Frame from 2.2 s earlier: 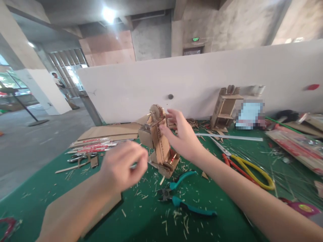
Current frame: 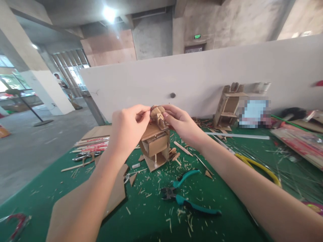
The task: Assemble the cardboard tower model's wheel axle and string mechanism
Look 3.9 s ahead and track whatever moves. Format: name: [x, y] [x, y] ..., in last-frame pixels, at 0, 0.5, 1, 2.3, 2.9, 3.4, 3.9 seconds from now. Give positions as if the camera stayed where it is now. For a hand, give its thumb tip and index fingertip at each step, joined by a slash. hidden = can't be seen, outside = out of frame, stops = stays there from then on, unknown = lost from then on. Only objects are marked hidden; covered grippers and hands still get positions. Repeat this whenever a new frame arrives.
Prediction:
left hand: [149, 113]/[153, 111] [147, 113]/[150, 113] [149, 118]/[150, 112] [146, 115]/[147, 115] [147, 115]/[147, 113] [153, 114]/[146, 110] [151, 111]/[150, 116]
right hand: [162, 113]/[154, 109] [161, 116]/[152, 110] [162, 111]/[162, 109] [180, 160]/[179, 162] [177, 159]/[181, 164] [181, 150]/[183, 160] [177, 155]/[180, 160]

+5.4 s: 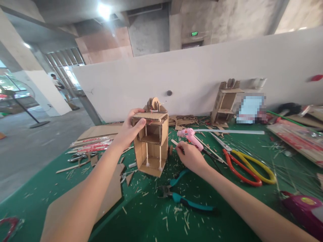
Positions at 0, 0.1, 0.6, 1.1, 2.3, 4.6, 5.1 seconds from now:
cardboard tower model with pulley wheel and crank: [152, 141] [152, 141] [151, 141] [151, 142] [155, 140] [139, 140] [138, 138]
left hand: [145, 119]/[143, 112] [147, 122]/[143, 113] [147, 122]/[144, 112] [148, 123]/[143, 112] [152, 128]/[145, 113] unknown
right hand: [178, 148]/[178, 151] [178, 148]/[178, 151] [178, 149]/[178, 151] [167, 150]/[161, 138] [168, 155]/[164, 151] [163, 155]/[156, 143] [163, 157]/[158, 149]

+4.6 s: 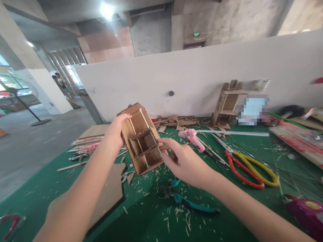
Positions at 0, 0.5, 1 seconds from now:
right hand: [165, 155]/[158, 143] [165, 157]/[160, 149] [175, 146]/[173, 143]

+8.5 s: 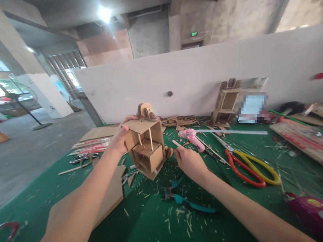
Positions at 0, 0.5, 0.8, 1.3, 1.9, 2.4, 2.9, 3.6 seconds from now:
left hand: [126, 126]/[135, 119] [126, 127]/[135, 120] [127, 127]/[135, 121] [128, 127]/[135, 119] [128, 127]/[135, 120] [128, 129]/[136, 120] [131, 134]/[137, 124] [133, 132]/[135, 123]
right hand: [176, 150]/[179, 155] [175, 154]/[178, 159] [174, 152]/[177, 157] [176, 152]/[178, 156] [176, 156]/[176, 156] [178, 153]/[178, 156] [179, 157]/[177, 159] [173, 152]/[171, 149]

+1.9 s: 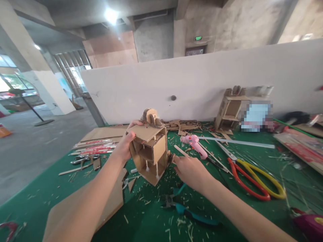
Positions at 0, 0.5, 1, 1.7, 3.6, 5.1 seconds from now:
cardboard tower model with pulley wheel and crank: [150, 149] [150, 150] [149, 151] [147, 149] [160, 148] [158, 149]
left hand: [133, 133]/[140, 125] [133, 135]/[140, 125] [135, 139]/[141, 129] [137, 137]/[139, 127] unknown
right hand: [179, 163]/[179, 163] [180, 159]/[180, 162] [182, 163]/[179, 166] [176, 159]/[174, 156] [170, 160]/[168, 142] [168, 168]/[170, 157]

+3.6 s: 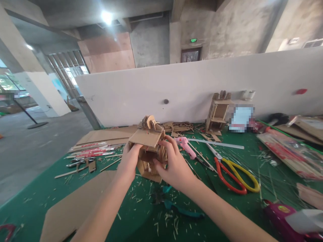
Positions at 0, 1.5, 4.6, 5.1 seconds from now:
cardboard tower model with pulley wheel and crank: [149, 151] [150, 151] hidden [197, 106]
right hand: [159, 161]/[157, 144] [157, 168]/[160, 158] unknown

